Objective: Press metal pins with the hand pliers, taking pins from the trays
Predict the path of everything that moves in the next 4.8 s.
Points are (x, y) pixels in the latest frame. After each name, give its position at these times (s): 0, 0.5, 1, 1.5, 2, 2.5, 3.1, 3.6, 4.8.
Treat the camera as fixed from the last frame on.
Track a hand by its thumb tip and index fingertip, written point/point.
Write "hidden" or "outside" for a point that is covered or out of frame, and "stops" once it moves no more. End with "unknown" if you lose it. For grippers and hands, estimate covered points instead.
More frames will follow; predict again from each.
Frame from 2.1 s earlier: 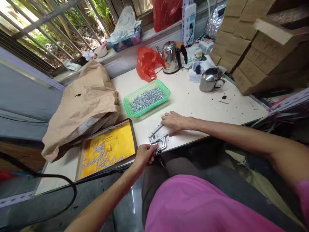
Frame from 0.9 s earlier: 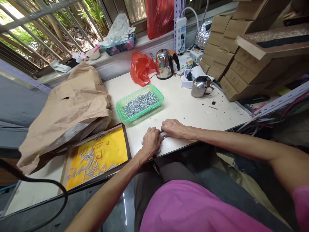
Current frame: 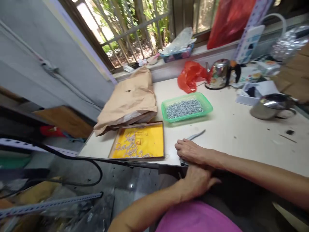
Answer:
silver hand pliers: (189, 147) (188, 150) (187, 151) (188, 148) (189, 147) (189, 147) (188, 147) (199, 146) (189, 145)
left hand: (222, 183)/(218, 164) (136, 138)/(137, 138) (132, 131)/(134, 133) (186, 150)/(183, 154) (187, 152)/(182, 158) (185, 155)/(180, 159) (184, 154)/(179, 159) (199, 152)/(200, 138) (210, 162)/(211, 155)
right hand: (179, 156)/(182, 159) (173, 150)/(174, 152) (182, 124)/(179, 121) (203, 153)/(203, 154) (204, 152)/(205, 155) (205, 153)/(205, 155) (202, 153)/(197, 138) (205, 156)/(198, 135) (204, 132)/(203, 132)

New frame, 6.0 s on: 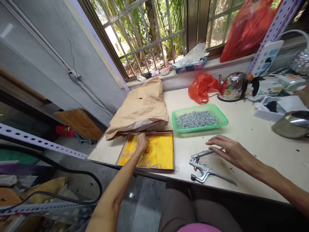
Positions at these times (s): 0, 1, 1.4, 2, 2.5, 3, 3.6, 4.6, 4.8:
silver hand pliers: (203, 169) (206, 162) (207, 163) (206, 163) (206, 164) (206, 164) (217, 163) (202, 161) (206, 163)
left hand: (148, 137)/(147, 139) (203, 167)/(199, 167) (200, 168)/(198, 171) (202, 172)/(198, 176) (203, 172)/(198, 174) (203, 167)/(199, 169) (218, 170)/(217, 160) (232, 189)/(233, 176) (238, 203)/(234, 184)
right hand: (212, 148)/(207, 145) (222, 171)/(222, 173) (223, 170)/(222, 173) (222, 178)/(213, 150) (220, 174)/(213, 151) (220, 171)/(212, 153) (224, 171)/(225, 163) (210, 153)/(207, 152) (195, 169)/(198, 171)

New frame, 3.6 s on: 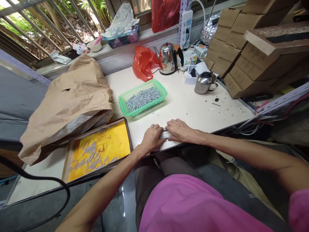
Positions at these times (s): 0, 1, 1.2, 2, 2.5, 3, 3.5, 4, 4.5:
silver hand pliers: (164, 134) (152, 139) (156, 139) (154, 144) (152, 143) (152, 143) (152, 143) (151, 140) (154, 138)
left hand: (165, 140)/(164, 132) (174, 149)/(174, 139) (178, 156)/(176, 145) (147, 142)/(150, 137) (91, 151)/(97, 150) (90, 151)/(94, 152) unknown
right hand: (169, 138)/(169, 132) (157, 129)/(155, 129) (148, 148)/(152, 149) (139, 107)/(139, 105) (168, 139)/(165, 139) (163, 146)/(160, 145) (164, 146)/(160, 144) (165, 141)/(164, 142) (170, 136)/(167, 138)

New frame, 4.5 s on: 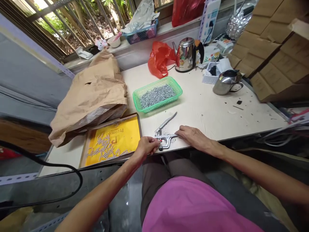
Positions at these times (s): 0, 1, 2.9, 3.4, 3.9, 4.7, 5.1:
silver hand pliers: (165, 136) (165, 136) (177, 137) (170, 140) (168, 140) (165, 137) (165, 137)
left hand: (162, 142)/(160, 145) (167, 145)/(160, 150) (181, 144)/(179, 136) (180, 139)/(182, 140) (178, 143)/(181, 138) (181, 150)/(186, 145) (180, 142)/(183, 139)
right hand: (182, 136)/(178, 137) (178, 140)/(167, 120) (183, 134)/(182, 128) unknown

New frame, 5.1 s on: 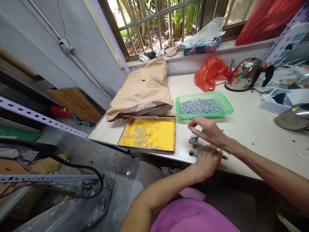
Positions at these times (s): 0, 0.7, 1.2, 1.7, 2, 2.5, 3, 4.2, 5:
silver hand pliers: (199, 146) (200, 145) (200, 143) (202, 142) (201, 142) (200, 143) (200, 144) (207, 145) (209, 148)
left hand: (218, 158)/(221, 157) (149, 144)/(149, 147) (165, 139)/(164, 138) (199, 147)/(194, 149) (202, 147)/(196, 149) (203, 150)/(195, 151) (201, 153)/(195, 154) (210, 150)/(212, 140) (212, 150)/(212, 147)
right hand: (191, 127)/(190, 128) (210, 148)/(206, 144) (209, 150)/(206, 145) (214, 147)/(211, 146) (213, 147)/(211, 146) (214, 147)/(211, 146) (214, 154)/(210, 131) (215, 153)/(214, 140) (217, 151)/(218, 149)

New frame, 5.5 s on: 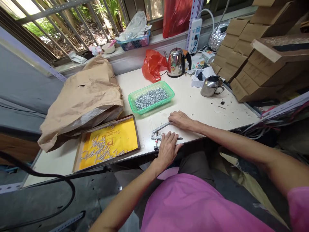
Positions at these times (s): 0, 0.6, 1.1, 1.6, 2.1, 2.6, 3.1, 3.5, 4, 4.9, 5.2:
left hand: (181, 145)/(179, 136) (175, 146)/(180, 139) (173, 140)/(175, 136) (94, 140)/(92, 135) (76, 159)/(78, 155) (76, 157)/(78, 155) (92, 145)/(94, 141) (118, 127)/(123, 125) (129, 126)/(132, 125) (158, 137)/(155, 141) (159, 137)/(156, 142)
right hand: (172, 122)/(171, 122) (153, 143)/(156, 147) (146, 98)/(146, 97) (176, 133)/(175, 130) (133, 132)/(133, 125) (133, 131)/(134, 124) (144, 137)/(142, 129) (175, 137)/(173, 132) (177, 137)/(174, 132) (170, 132)/(168, 132) (171, 132)/(168, 131)

